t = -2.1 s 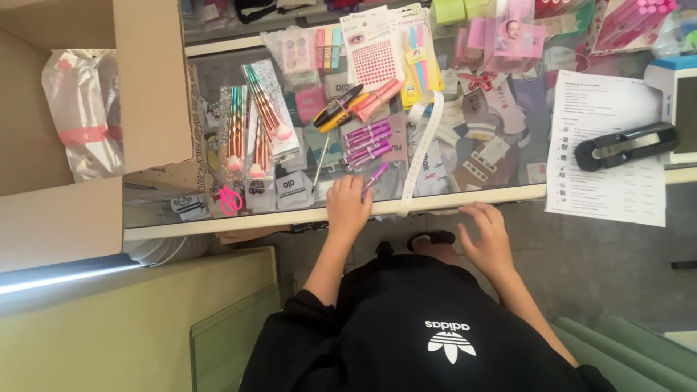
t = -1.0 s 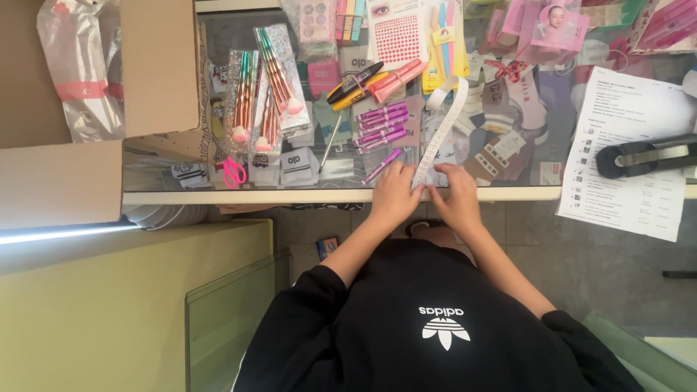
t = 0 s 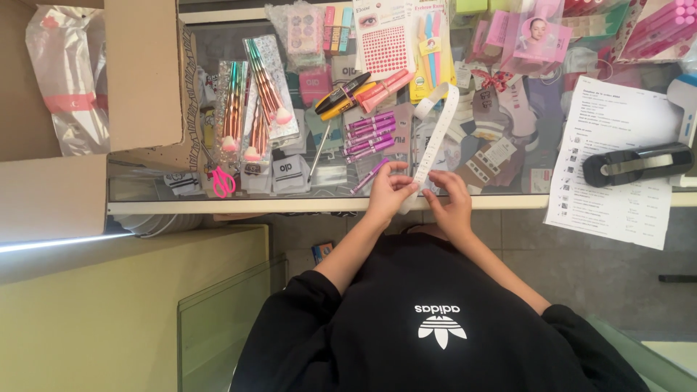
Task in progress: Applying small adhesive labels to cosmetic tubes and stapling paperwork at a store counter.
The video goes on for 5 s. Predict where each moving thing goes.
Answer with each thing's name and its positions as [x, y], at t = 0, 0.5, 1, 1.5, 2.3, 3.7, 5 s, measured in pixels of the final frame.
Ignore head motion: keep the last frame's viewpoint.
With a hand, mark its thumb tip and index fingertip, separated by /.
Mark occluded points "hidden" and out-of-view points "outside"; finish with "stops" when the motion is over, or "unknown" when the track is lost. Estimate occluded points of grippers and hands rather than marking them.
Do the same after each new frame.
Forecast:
purple lip gloss tube: [368, 176] [368, 176] [368, 176] [368, 176] [368, 176] [384, 184] [394, 183]
left hand: [417, 186]/[405, 164] [423, 185]/[413, 168] [420, 188]/[418, 170] [420, 189]/[417, 171] [414, 180]/[409, 178] [368, 192]/[355, 180] [380, 183]/[383, 179]
right hand: [423, 188]/[430, 173] [425, 185]/[428, 176] [425, 188]/[427, 182] [430, 181]/[428, 180] [434, 178]/[432, 176] [398, 184]/[395, 175] [406, 184]/[404, 175]

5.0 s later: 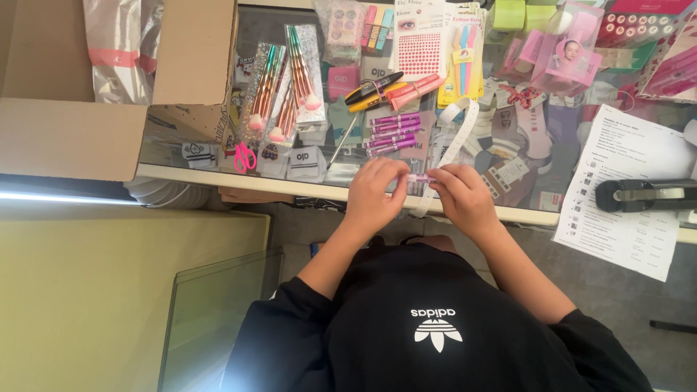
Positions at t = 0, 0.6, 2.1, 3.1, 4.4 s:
purple lip gloss tube: [418, 177] [424, 181] [582, 245] [688, 206] [678, 203]
left hand: [406, 175]/[410, 171] [421, 181]/[420, 175] [590, 241]/[601, 231] [647, 196]/[641, 196] [618, 195]/[625, 177]
right hand: [430, 180]/[430, 171] [431, 181]/[430, 173] [591, 255]/[598, 245] outside [658, 211]/outside

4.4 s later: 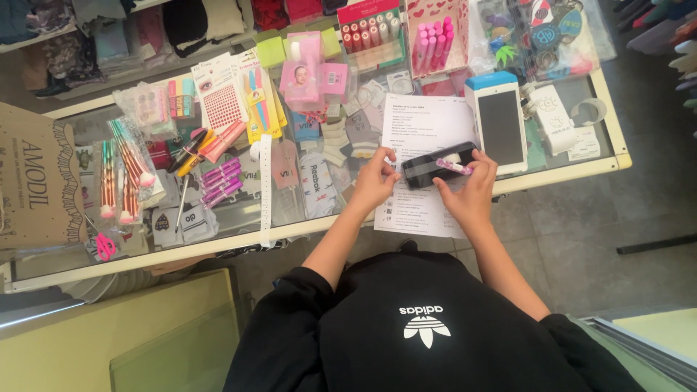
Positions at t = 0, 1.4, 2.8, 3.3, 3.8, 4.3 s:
purple lip gloss tube: [453, 167] [419, 187] [421, 185] [426, 188] [425, 189] [420, 195]
left hand: [399, 178]/[394, 162] [398, 205]/[400, 186] [402, 188]/[413, 174] [400, 192]/[411, 181] [399, 196]/[399, 178] [402, 198]/[401, 186]
right hand: [437, 181]/[467, 171] [431, 190]/[440, 181] [416, 194]/[432, 180] [418, 190]/[434, 184] [421, 191]/[437, 185] [418, 197]/[435, 190]

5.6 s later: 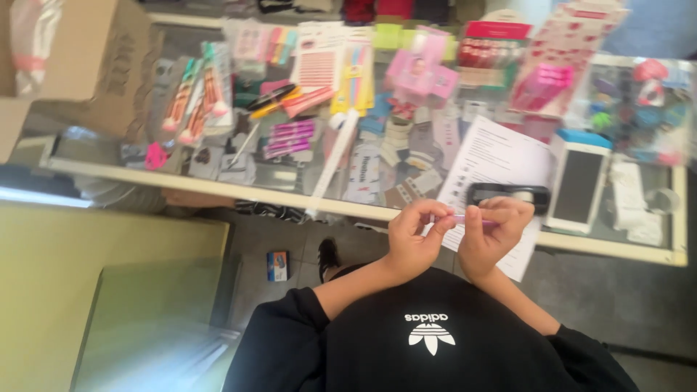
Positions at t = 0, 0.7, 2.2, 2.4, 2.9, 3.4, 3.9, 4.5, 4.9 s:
white label strip: [334, 159] [334, 159] [334, 159] [334, 159] [334, 159] [334, 159] [340, 154] [331, 141] [329, 139]
purple lip gloss tube: [462, 219] [315, 172] [569, 96] [562, 97] hidden hidden hidden hidden hidden
left hand: [453, 214]/[444, 216] [301, 176]/[300, 166] [379, 153]/[378, 137] [382, 156]/[382, 141] [339, 158]/[341, 145] [289, 164]/[289, 155] [323, 185]/[321, 183] [306, 175]/[306, 161] [302, 168]/[303, 164]
right hand: [469, 205]/[478, 218] [321, 166]/[326, 169] [581, 91]/[582, 98] [576, 93]/[579, 101] [580, 110]/[613, 86] [409, 185]/[411, 171] [317, 188]/[328, 159] [314, 176]/[322, 160] [312, 176]/[319, 158]

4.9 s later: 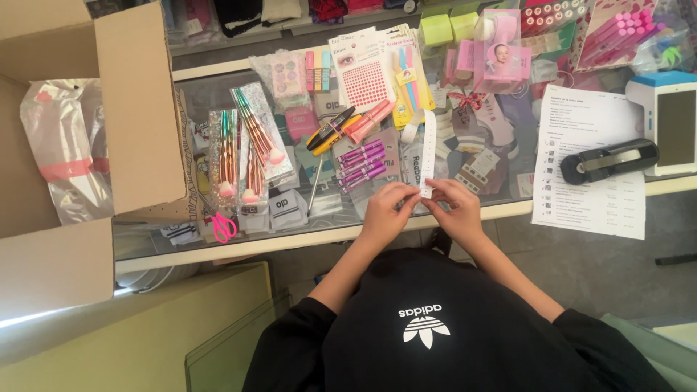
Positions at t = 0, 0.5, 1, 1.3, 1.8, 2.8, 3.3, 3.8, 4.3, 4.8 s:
white label strip: [428, 156] [421, 152] [411, 149] [406, 147] stops
purple lip gloss tube: [365, 177] [365, 177] [365, 177] [363, 174] [376, 181] [505, 171] [525, 164] [545, 164] [568, 170] [583, 169]
small white adhesive label: hidden [416, 195] [341, 189] [340, 191] [354, 187] [488, 166] [518, 159] hidden hidden hidden
left hand: [420, 196]/[420, 191] [409, 191]/[408, 191] [341, 187]/[341, 186] [339, 194]/[334, 191] [350, 188]/[345, 179] [484, 164]/[472, 154] [513, 156]/[501, 152] [527, 149]/[515, 146] [544, 148]/[537, 144] [571, 162]/[571, 155]
right hand: [424, 200]/[429, 179] [420, 202]/[419, 181] [401, 200]/[392, 182] [374, 182]/[369, 175] [391, 180]/[390, 177] [516, 174]/[525, 173] [539, 168]/[546, 169] [554, 165]/[561, 167] [565, 169]/[578, 167] [572, 172]/[587, 165]

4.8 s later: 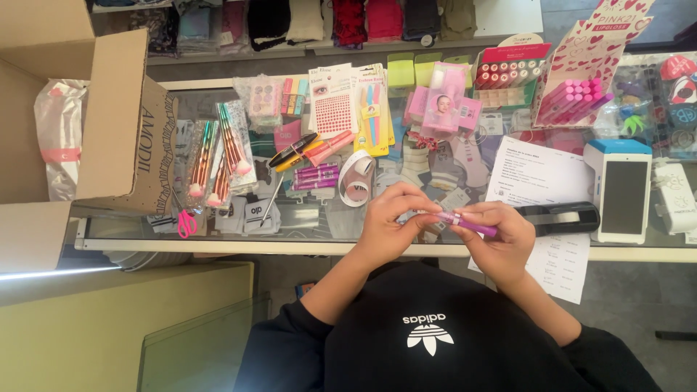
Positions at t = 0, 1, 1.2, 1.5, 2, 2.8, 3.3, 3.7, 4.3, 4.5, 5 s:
purple lip gloss tube: [463, 222] [431, 228] [410, 237] [353, 243] [342, 258] [496, 295] [553, 308] [569, 309] [566, 309] [557, 304] [537, 295]
small white adhesive label: hidden [406, 218] [388, 226] [356, 242] [345, 255] hidden hidden hidden hidden hidden hidden
left hand: [440, 214]/[438, 207] [399, 224]/[399, 206] [383, 226]/[380, 215] [353, 239]/[354, 236] [340, 255]/[342, 247] [481, 292]/[490, 278] [538, 302]/[542, 291] [539, 298]/[558, 305] [524, 304]/[532, 310] [517, 297]/[513, 296] [510, 289]/[511, 287]
right hand: [450, 223]/[463, 219] [427, 228]/[442, 226] [407, 240]/[422, 235] [366, 247]/[366, 240] [356, 258]/[355, 255] [497, 295]/[501, 299] [547, 305]/[550, 314] [556, 311]/[569, 310] [545, 298]/[531, 287] [542, 298]/[523, 289] [541, 297]/[532, 299]

